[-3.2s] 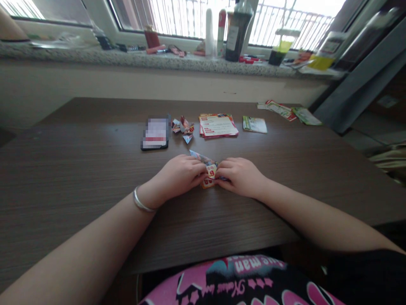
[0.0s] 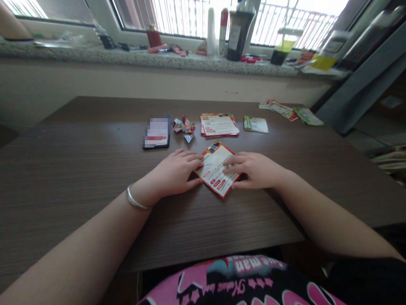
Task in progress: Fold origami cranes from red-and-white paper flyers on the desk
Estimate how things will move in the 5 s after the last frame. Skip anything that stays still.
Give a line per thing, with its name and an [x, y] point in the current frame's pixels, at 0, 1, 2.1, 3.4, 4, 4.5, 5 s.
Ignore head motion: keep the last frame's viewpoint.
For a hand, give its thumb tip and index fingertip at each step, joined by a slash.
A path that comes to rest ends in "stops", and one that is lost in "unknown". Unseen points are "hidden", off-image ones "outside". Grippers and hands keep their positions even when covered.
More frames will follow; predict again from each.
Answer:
red-and-white square flyer sheet: [217, 169] [217, 161] [217, 159] [215, 164] stops
left hand: [203, 180]/[205, 169] [207, 174]/[201, 173] [208, 167]/[213, 165] [210, 172]/[213, 161] [209, 170]/[214, 159] [211, 172]/[215, 158] [208, 171]/[208, 162]
right hand: [231, 187]/[222, 176] [232, 168]/[232, 172] [226, 158]/[221, 155] [217, 168]/[211, 155] [217, 166]/[213, 152] [219, 161]/[218, 153] [221, 168]/[217, 156]

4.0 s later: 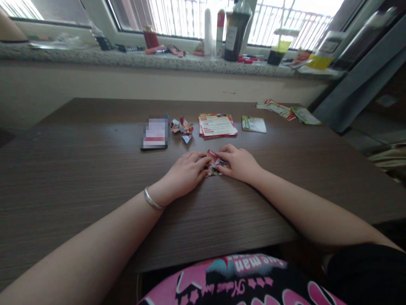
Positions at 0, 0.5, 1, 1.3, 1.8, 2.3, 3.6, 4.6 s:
left hand: [209, 171]/[213, 160] [211, 173]/[214, 159] [208, 172]/[207, 163] [209, 173]/[206, 164] [208, 173]/[211, 159] [201, 176]/[200, 155] [201, 166]/[207, 167] [208, 180]/[215, 177]
right hand: [216, 167]/[212, 153] [218, 162]/[217, 154] [220, 168]/[216, 157] [223, 166]/[219, 158] [225, 163]/[220, 158] [227, 163]/[220, 158] [233, 160]/[226, 162] [226, 176]/[220, 178]

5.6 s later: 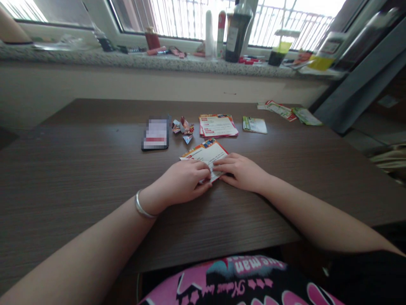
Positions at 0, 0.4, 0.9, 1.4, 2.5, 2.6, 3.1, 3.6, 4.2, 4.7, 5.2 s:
left hand: [211, 184]/[209, 182] [210, 186]/[206, 182] [207, 174]/[202, 176] [203, 170]/[203, 170] [200, 168]/[197, 168] [200, 167]/[197, 167] [201, 167]/[197, 167] [200, 169]/[197, 166] [208, 174]/[206, 172] [201, 173]/[207, 168] [199, 172]/[205, 169]
right hand: [221, 177]/[214, 172] [220, 177]/[217, 176] [222, 180]/[218, 179] [223, 174]/[219, 173] [222, 173]/[217, 172] [222, 173]/[216, 172] [222, 171]/[216, 170] [221, 172]/[217, 170] [222, 170]/[218, 169] [221, 169]/[219, 168] [226, 167]/[225, 168]

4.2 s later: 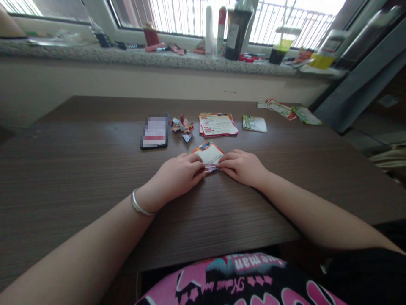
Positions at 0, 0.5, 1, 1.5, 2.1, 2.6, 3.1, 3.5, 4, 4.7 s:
left hand: [208, 173]/[205, 171] [200, 172]/[206, 167] [198, 171]/[204, 168] [202, 172]/[211, 166] [204, 171]/[209, 166] [201, 171]/[208, 165] [201, 171]/[210, 165] [202, 171]/[207, 166] [200, 169]/[205, 166] [206, 174]/[209, 166]
right hand: [221, 169]/[218, 168] [220, 168]/[218, 166] [225, 166]/[224, 167] [227, 164]/[221, 164] [229, 162]/[224, 163] stops

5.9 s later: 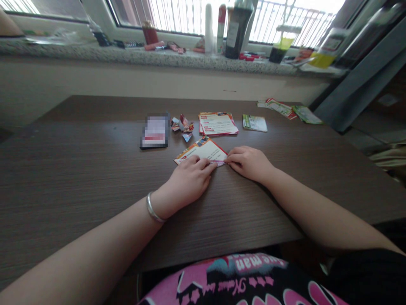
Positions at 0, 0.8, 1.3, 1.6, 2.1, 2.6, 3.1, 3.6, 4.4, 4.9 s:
red-and-white square flyer sheet: [206, 152] [207, 151] [206, 151] [206, 152] [206, 152] [207, 151] [208, 150] [209, 152] [210, 153] [214, 159]
left hand: [212, 176]/[219, 165] [212, 175]/[218, 167] [211, 176]/[218, 167] [211, 176]/[218, 167] [211, 177]/[217, 168] [213, 176]/[223, 164] [208, 175]/[216, 167] [197, 174]/[206, 169] [192, 174]/[196, 177] [193, 173]/[194, 178]
right hand: [229, 163]/[226, 164] [228, 166]/[224, 167] [234, 163]/[231, 165] [237, 163]/[234, 165] [239, 156]/[238, 158] [228, 167]/[221, 166] [228, 168]/[223, 167] [229, 168]/[225, 168] [244, 165]/[242, 167] [246, 149]/[241, 151]

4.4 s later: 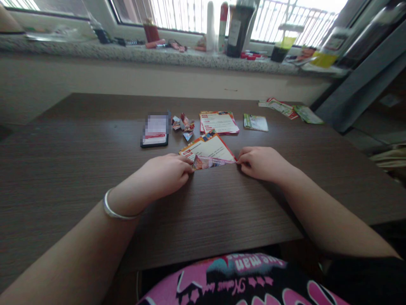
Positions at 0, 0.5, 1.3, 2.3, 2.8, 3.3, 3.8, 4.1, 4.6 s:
red-and-white square flyer sheet: [208, 152] [212, 158] [212, 174] [214, 162] [221, 161] [226, 164] [227, 161] [228, 159] [225, 158]
left hand: [189, 173]/[193, 176] [190, 171]/[191, 177] [203, 172]/[207, 165] [206, 182]/[213, 161] [208, 175]/[211, 173] [208, 186]/[217, 165] [209, 190]/[221, 168] stops
right hand: [243, 164]/[240, 167] [245, 148]/[240, 150] [228, 167]/[221, 164] [226, 176]/[220, 176] [226, 171]/[227, 171] [228, 164]/[233, 168] [230, 161]/[235, 165] [232, 159]/[236, 162] [222, 166]/[226, 165]

